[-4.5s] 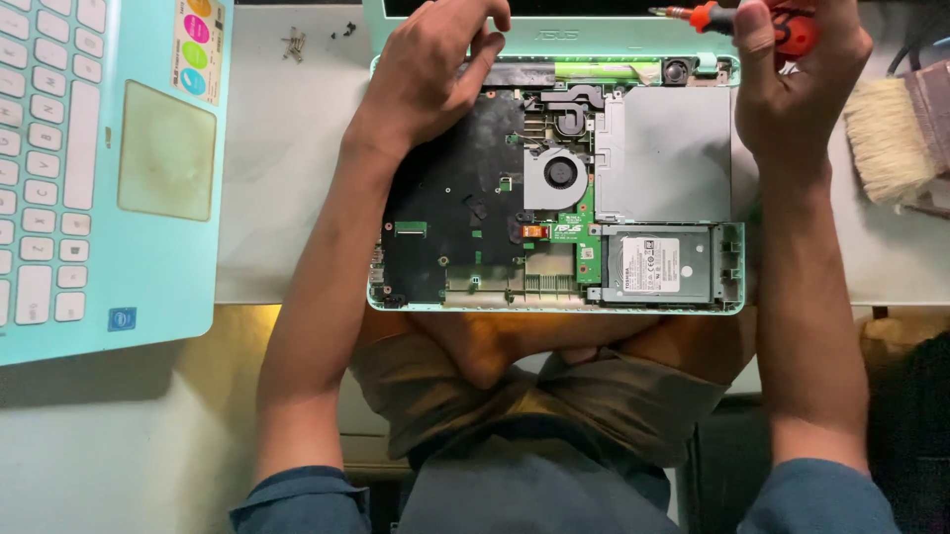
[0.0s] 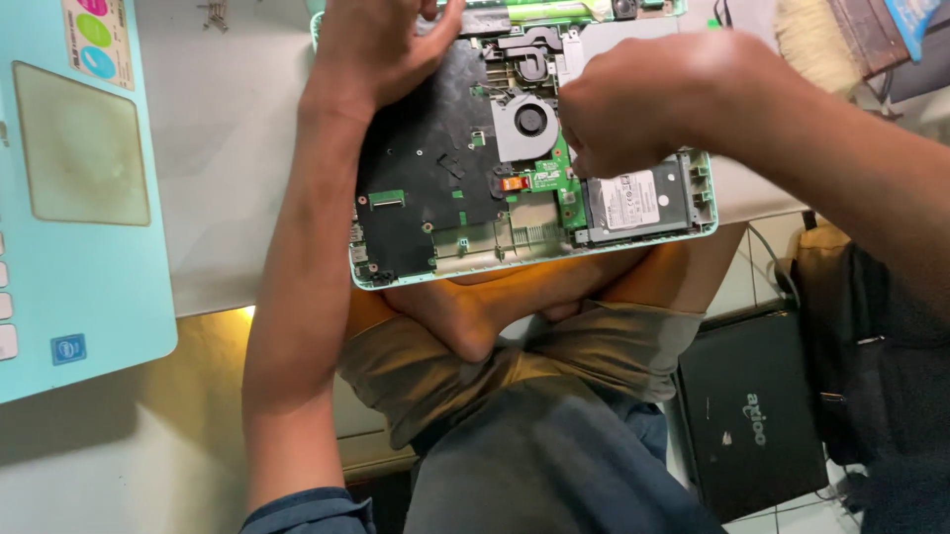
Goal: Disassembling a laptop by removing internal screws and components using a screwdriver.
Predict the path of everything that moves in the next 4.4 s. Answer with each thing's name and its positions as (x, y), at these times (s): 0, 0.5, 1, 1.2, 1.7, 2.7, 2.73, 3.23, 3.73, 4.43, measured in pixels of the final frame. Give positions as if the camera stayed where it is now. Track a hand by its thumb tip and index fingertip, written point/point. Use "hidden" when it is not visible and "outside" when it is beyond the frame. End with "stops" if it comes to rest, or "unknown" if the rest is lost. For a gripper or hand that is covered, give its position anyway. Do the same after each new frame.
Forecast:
orange and black screwdriver: hidden (585, 119) (601, 130) (603, 130) (610, 128) (608, 125) (608, 125) (607, 124) (603, 125) (612, 126)
right hand: (585, 160)/(621, 151) (537, 108)/(546, 93) (556, 140)/(613, 117) (575, 153)/(585, 110) (588, 146)/(592, 112) (571, 153)/(610, 111) (577, 144)/(604, 115) (569, 150)/(607, 109) (580, 147)/(606, 109) (587, 136)/(615, 118)

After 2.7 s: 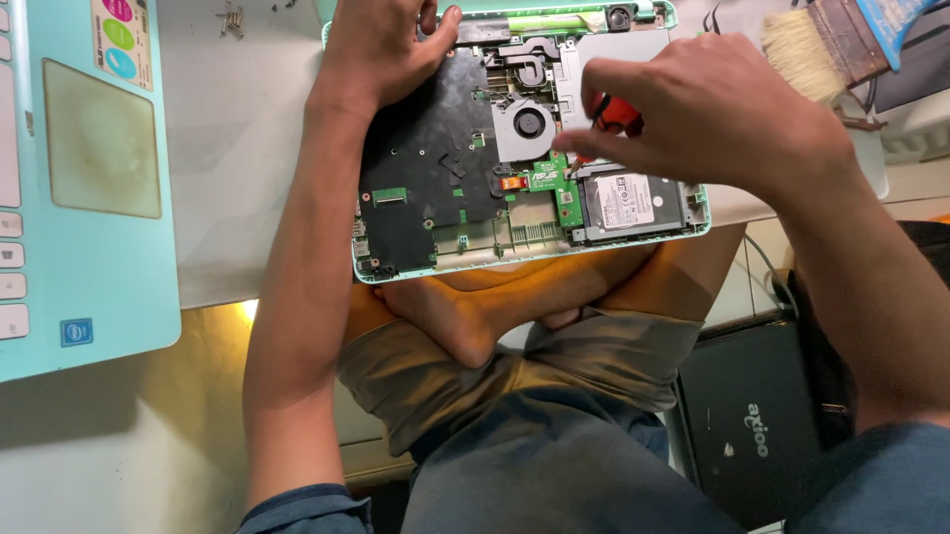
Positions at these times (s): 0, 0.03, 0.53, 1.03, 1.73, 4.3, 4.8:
orange and black screwdriver: (606, 125) (606, 124) (605, 123) (602, 125) (610, 126) (616, 163) (591, 187)
right hand: (571, 151)/(608, 112) (577, 142)/(603, 116) (569, 148)/(605, 110) (579, 145)/(604, 110) (587, 135)/(613, 118) (592, 144)/(614, 145) (579, 202)/(637, 194)

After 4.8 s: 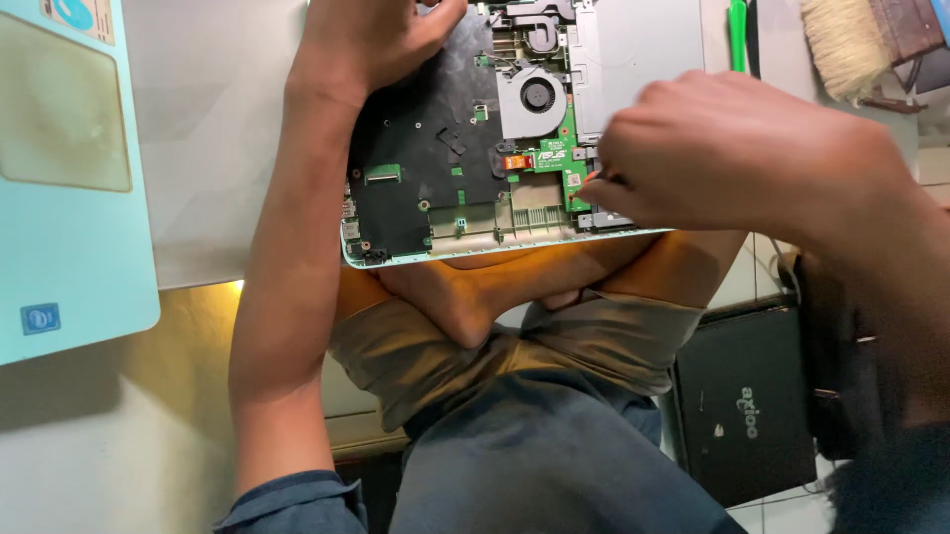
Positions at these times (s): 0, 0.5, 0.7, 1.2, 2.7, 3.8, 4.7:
orange and black screwdriver: (606, 177) (598, 186) (601, 179) (608, 162) (618, 156) (619, 157) (712, 18)
right hand: (593, 194)/(656, 185) (576, 192)/(598, 178) (546, 159)/(563, 143) (559, 195)/(601, 159) (593, 173)/(603, 122) (598, 167)/(607, 137) outside

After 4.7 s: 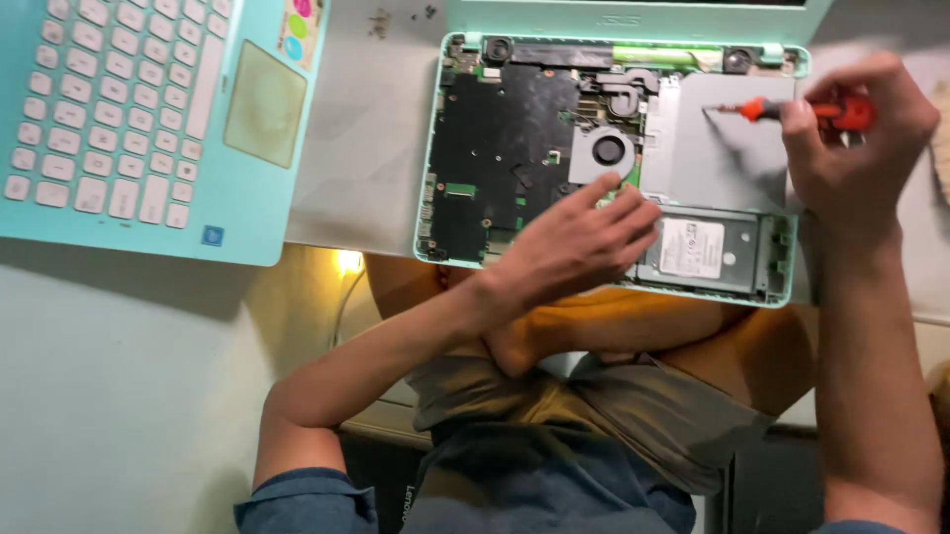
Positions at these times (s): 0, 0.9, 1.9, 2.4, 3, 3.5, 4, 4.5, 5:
orange and black screwdriver: (794, 111) (812, 145) (852, 119) (828, 111) (836, 104) (826, 108) (823, 105) (809, 114) (934, 27)
left hand: (630, 234)/(641, 225) (407, 8)/(400, 11) (431, 26)/(428, 2) outside (388, 14)/(416, 28) (354, 7)/outside (361, 19)/outside (376, 7)/outside (415, 13)/outside
right hand: (800, 95)/(818, 94) (824, 139)/(824, 139) (878, 101)/(876, 107) (855, 88)/(873, 88) (871, 79)/(887, 83) (859, 78)/(873, 85) (849, 76)/(862, 84) (839, 65)/(868, 75) outside

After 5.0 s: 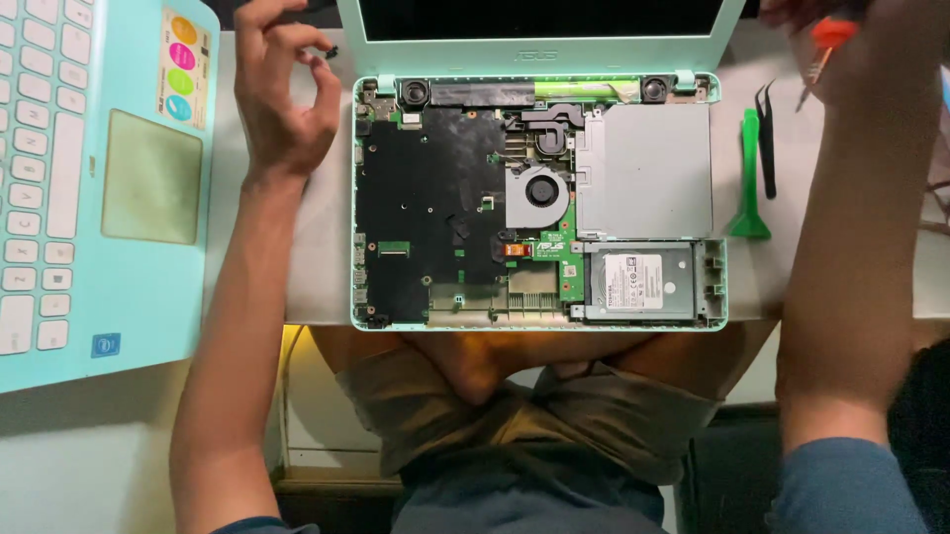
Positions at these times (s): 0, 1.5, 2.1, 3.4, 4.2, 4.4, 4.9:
orange and black screwdriver: (825, 47) (628, 131) (718, 92) (684, 97) (707, 82) (802, 36) (683, 74)
gray metal drive-bay plate: (644, 171) (644, 171) (644, 171) (652, 178) (654, 166) (692, 122) (570, 92)
left hand: (312, 68)/(325, 49) (529, 106)/(517, 105) (546, 119)/(517, 107) (535, 105)/(510, 102) (534, 107)/(508, 101) (534, 105)/(511, 101) (524, 73)/(537, 47)
right hand: outside/(794, 0) (588, 196)/(586, 118) (643, 111)/(717, 99) (607, 143)/(692, 110) (621, 121)/(696, 87) (696, 36)/(793, 51) (627, 62)/(654, 92)

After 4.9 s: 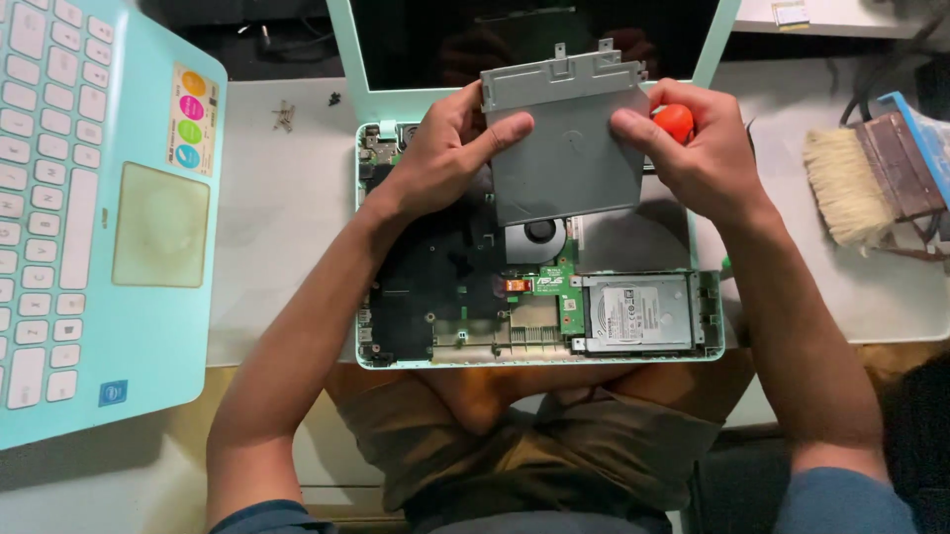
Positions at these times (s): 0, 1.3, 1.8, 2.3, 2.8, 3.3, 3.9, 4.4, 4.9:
orange and black screwdriver: (672, 123) (734, 93) (707, 128) (701, 135) (696, 141) (661, 162) (662, 131) (692, 116) (620, 130)
gray metal drive-bay plate: (567, 141) (537, 117) (579, 114) (180, 180) (154, 193) (138, 188) (141, 191) (151, 196) (151, 196)
left hand: (524, 128)/(536, 101) (483, 73)/(477, 105) (527, 150)/(539, 106) (212, 223)/(189, 228) (170, 225)/(69, 233) (172, 213)/(61, 202) (187, 231)/(106, 202) (421, 136)/(416, 110) (517, 131)/(499, 129)
right hand: (620, 113)/(646, 139) (698, 87)/(670, 59) (655, 109)/(655, 96) (699, 92)/(689, 90) (637, 120)/(648, 118) (608, 147)/(624, 144) (625, 149)/(632, 103) (733, 61)/(723, 63) (651, 97)/(651, 86)

